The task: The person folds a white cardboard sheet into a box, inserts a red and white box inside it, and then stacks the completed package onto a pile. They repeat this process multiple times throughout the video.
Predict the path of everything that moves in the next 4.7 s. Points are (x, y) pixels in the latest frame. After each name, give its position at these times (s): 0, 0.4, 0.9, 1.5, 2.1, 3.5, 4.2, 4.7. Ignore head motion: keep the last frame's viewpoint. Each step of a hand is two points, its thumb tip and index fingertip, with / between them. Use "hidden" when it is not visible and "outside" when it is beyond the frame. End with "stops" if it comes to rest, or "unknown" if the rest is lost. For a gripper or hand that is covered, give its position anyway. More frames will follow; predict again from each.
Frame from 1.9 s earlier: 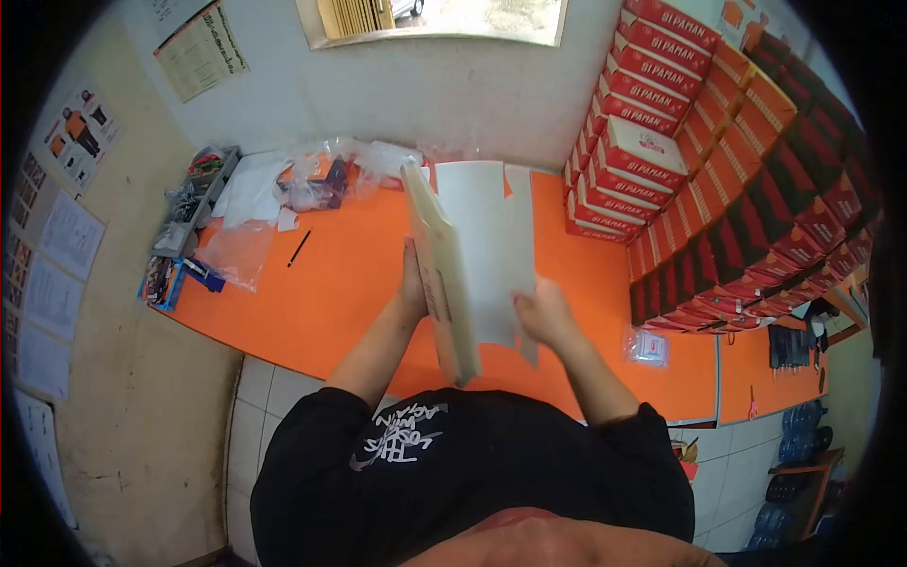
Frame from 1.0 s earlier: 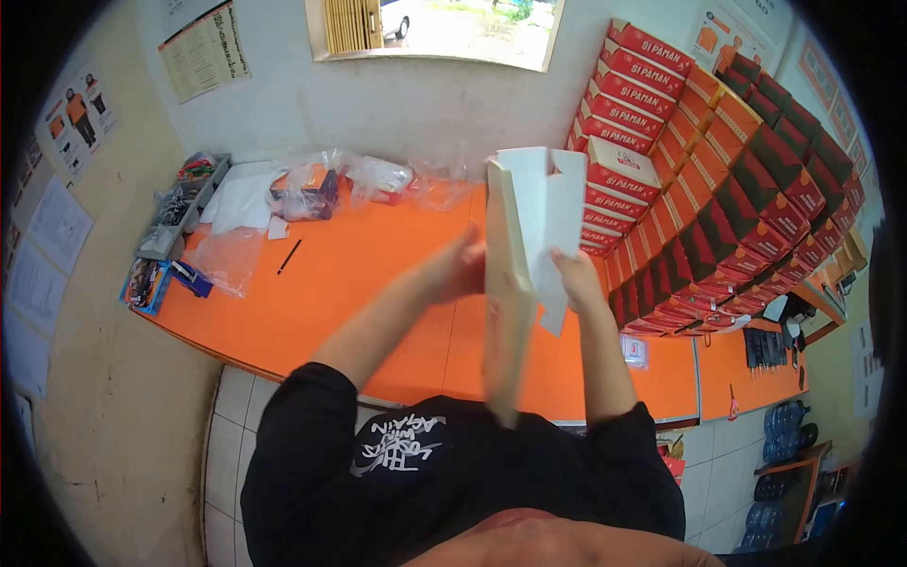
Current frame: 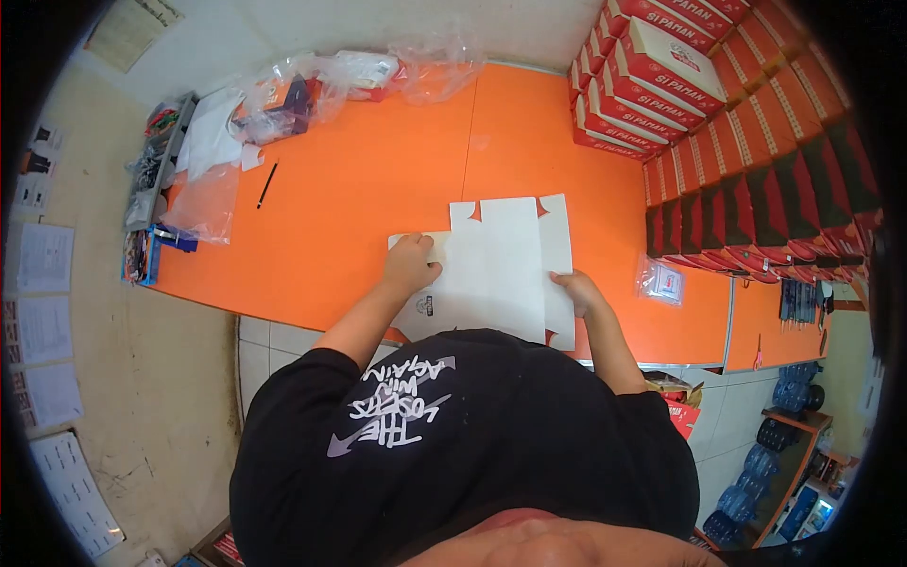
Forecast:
stack of flat cardboard box blanks: (489, 272) (477, 274) (474, 277) (487, 274) (487, 266) (501, 272) (469, 254) (467, 250)
left hand: (433, 261)/(426, 245) (426, 231)/(425, 222) (436, 225)/(438, 209) (464, 231)/(461, 223) (507, 260)/(503, 245) (507, 234)/(512, 209) (487, 310)/(489, 300) (477, 308)/(475, 291)
right hand: (549, 271)/(544, 273) (495, 223)/(492, 185) (459, 234)/(452, 221) (518, 216)/(508, 201) (512, 256)/(513, 249) (559, 304)/(560, 279) (521, 309)/(536, 284) (501, 314)/(514, 295)

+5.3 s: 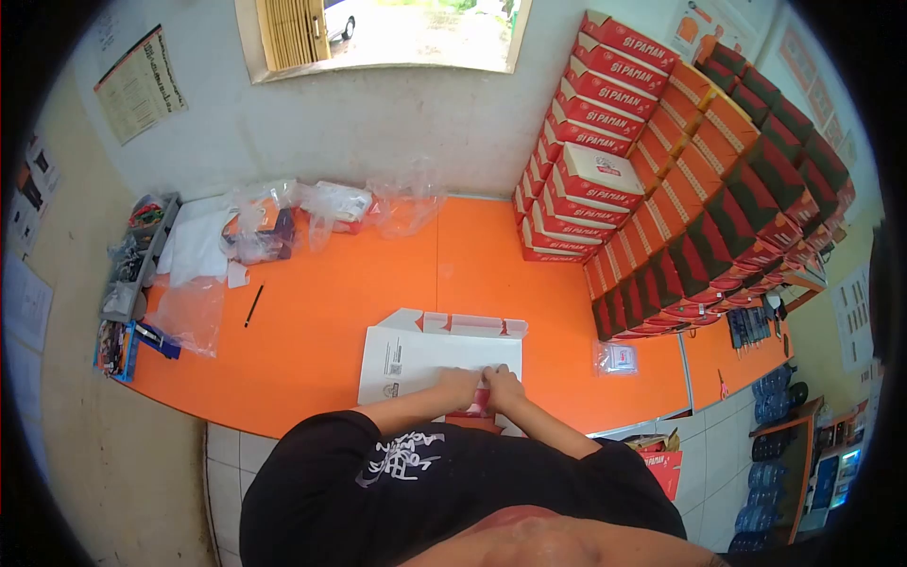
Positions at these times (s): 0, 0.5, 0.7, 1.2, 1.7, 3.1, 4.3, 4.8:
stack of flat cardboard box blanks: (442, 361) (443, 354) (443, 362) (441, 364) (446, 353) (464, 362) (459, 375) (452, 377)
left hand: (468, 399)/(474, 378) (478, 410)/(477, 396) (471, 422)/(471, 405) (471, 423)/(471, 408) (449, 417)/(452, 396) (417, 422)/(419, 395) (417, 421)/(402, 408) (406, 332)/(406, 325)
right hand: (486, 411)/(487, 374) (517, 414)/(514, 403) (507, 414)/(507, 408) (506, 415)/(510, 384) (483, 398)/(486, 392) (504, 407)/(499, 400) (502, 419)/(502, 411) (428, 352)/(425, 348)

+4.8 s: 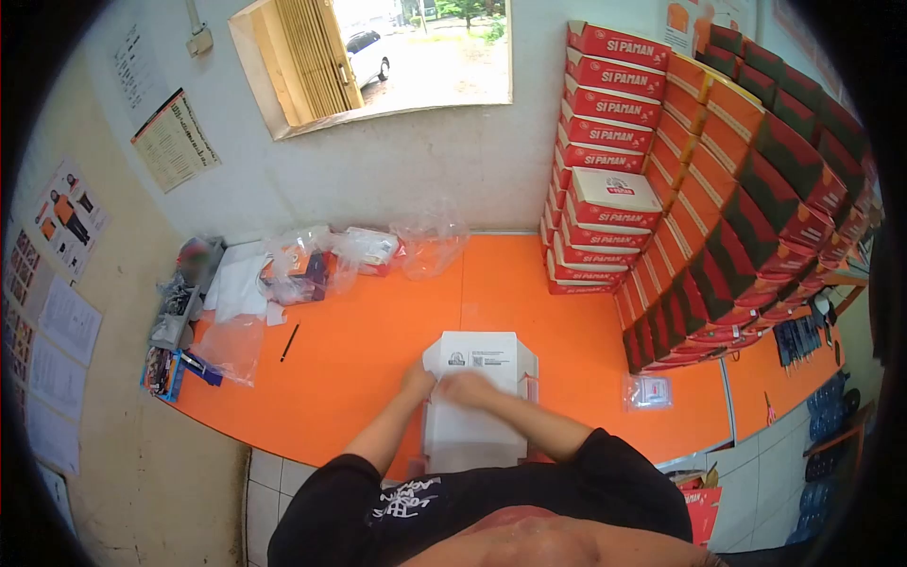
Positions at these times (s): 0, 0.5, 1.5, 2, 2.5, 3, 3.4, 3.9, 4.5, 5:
stack of flat cardboard box blanks: (478, 414) (480, 397) (479, 401) (482, 401) (478, 401) (477, 406) (479, 397) (479, 397) (457, 407) (467, 446)
left hand: (430, 370)/(431, 362) (459, 332)/(460, 331) (448, 340)/(451, 335) (453, 341)/(455, 331) (455, 336)/(458, 334) (459, 349)/(460, 348) (445, 314)/(442, 317) outside/(514, 563) (504, 448)/(492, 438) (506, 420)/(508, 418)
right hand: (443, 389)/(441, 385) (489, 329)/(488, 328) (484, 333)/(483, 331) (491, 377)/(486, 381) (486, 335)/(485, 333) (489, 348)/(490, 347) (525, 316)/(520, 312) (553, 416)/(551, 413) (519, 459)/(516, 448) (525, 454)/(520, 446)

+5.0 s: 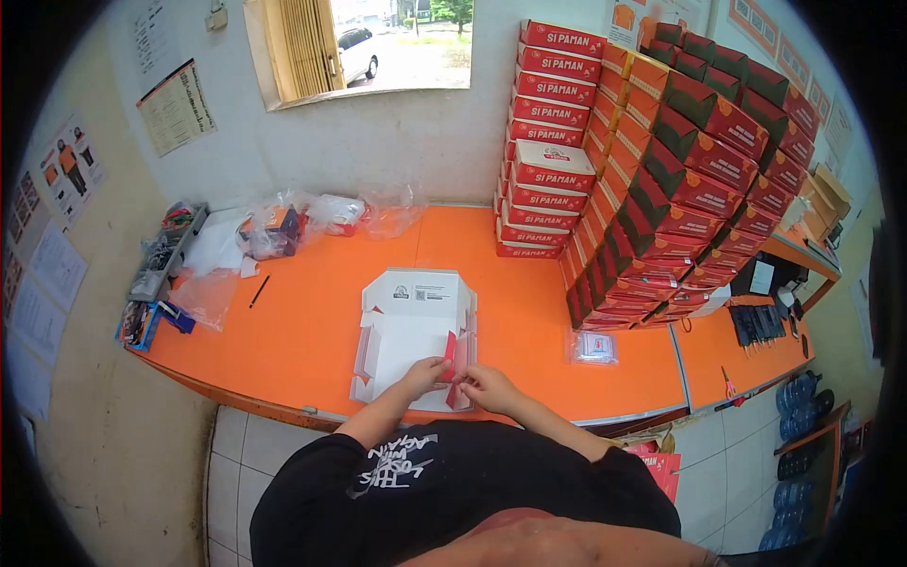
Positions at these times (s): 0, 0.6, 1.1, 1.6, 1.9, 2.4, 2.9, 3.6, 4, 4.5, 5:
red and white cardboard box: (418, 344) (364, 271) (301, 255) (296, 292) (312, 313) (331, 283) (315, 264) (319, 267) (321, 282) (322, 302) (387, 303)
left hand: (448, 357)/(452, 359) (384, 283)/(394, 272) (367, 271)/(366, 244) (385, 289)/(377, 261) (349, 281)/(350, 256) (354, 282)/(361, 264) (319, 268)/(332, 255) (337, 263)/(342, 240) (369, 287)/(373, 280) (366, 287)/(364, 282) (372, 352)/(379, 351)
right hand: (462, 381)/(458, 374) (402, 330)/(404, 312) (366, 281)/(371, 273) (341, 271)/(338, 253) (354, 285)/(352, 276) (366, 289)/(352, 257) (347, 320)/(335, 291) (345, 267)/(339, 252) (342, 276)/(338, 258) (362, 271)/(367, 271) (396, 283)/(392, 270)

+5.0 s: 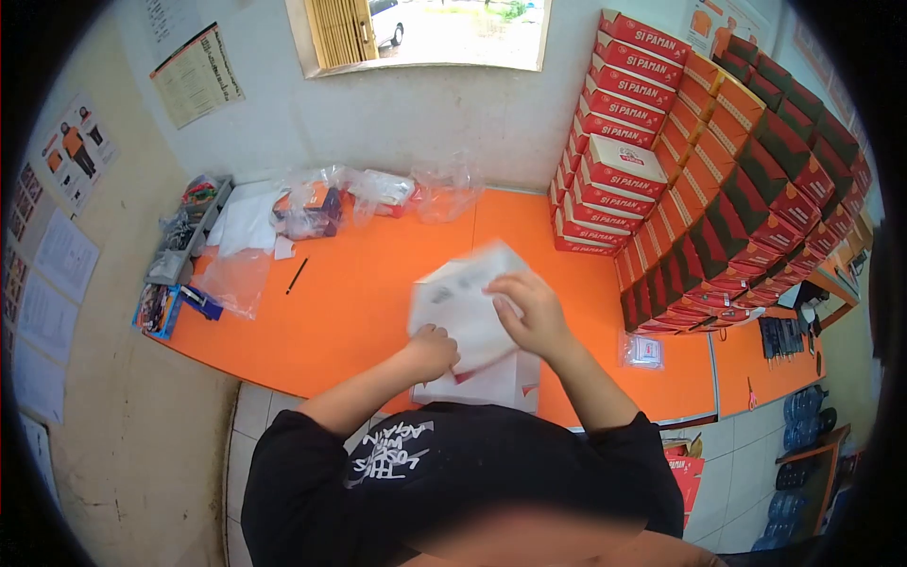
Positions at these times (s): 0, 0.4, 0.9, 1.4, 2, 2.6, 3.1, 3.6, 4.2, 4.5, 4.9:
red and white cardboard box: (468, 312) (464, 376) (458, 354) (462, 354) (449, 330) (434, 326) (394, 312) (408, 283) (405, 279) (404, 276) (410, 282)
left hand: (441, 357)/(447, 356) (459, 396)/(475, 380) (443, 375)/(455, 357) (431, 359)/(419, 327) (458, 371)/(424, 293) (440, 367)/(418, 278) (337, 324)/(357, 242) (424, 334)/(420, 289) (382, 291)/(437, 291) (381, 294)/(438, 294) (448, 335)/(439, 302)
right hand: (493, 299)/(487, 283) (479, 370)/(477, 342) (485, 383)/(472, 359) (492, 363)/(497, 339) (480, 347)/(460, 311) (458, 346)/(438, 292) (448, 381)/(415, 311) (469, 318)/(454, 268) (448, 330)/(430, 299) (445, 328)/(443, 278) (452, 308)/(444, 261)

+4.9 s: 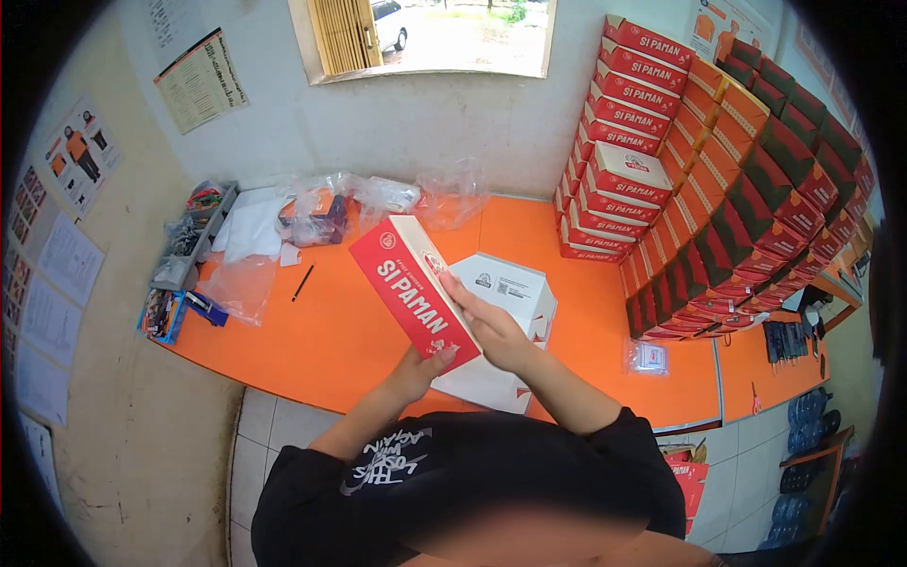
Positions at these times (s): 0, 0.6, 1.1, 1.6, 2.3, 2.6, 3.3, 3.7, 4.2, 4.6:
red and white cardboard box: (418, 293) (499, 315) (644, 163) stops
red and white cardboard box: hidden hidden hidden (499, 329) (420, 322) (410, 291) (399, 350) (458, 301) (441, 247) (436, 287)
left hand: (456, 345)/(447, 311) (492, 337)/(484, 305) (538, 373)/(517, 339) (515, 368)/(510, 354) (492, 299)/(492, 280) (497, 303)/(494, 272) (482, 311)/(484, 282) (470, 375)/(503, 307) (429, 258)/(450, 228) (450, 274)/(444, 239)
right hand: (460, 318)/(452, 272) (535, 301)/(522, 280) (632, 181)/(643, 146) (535, 325)/(532, 318) (516, 317)/(520, 307) (504, 303)/(510, 291) (477, 314)/(484, 309) (537, 263)/(530, 249) (489, 342)/(479, 324) (486, 304)/(493, 278)

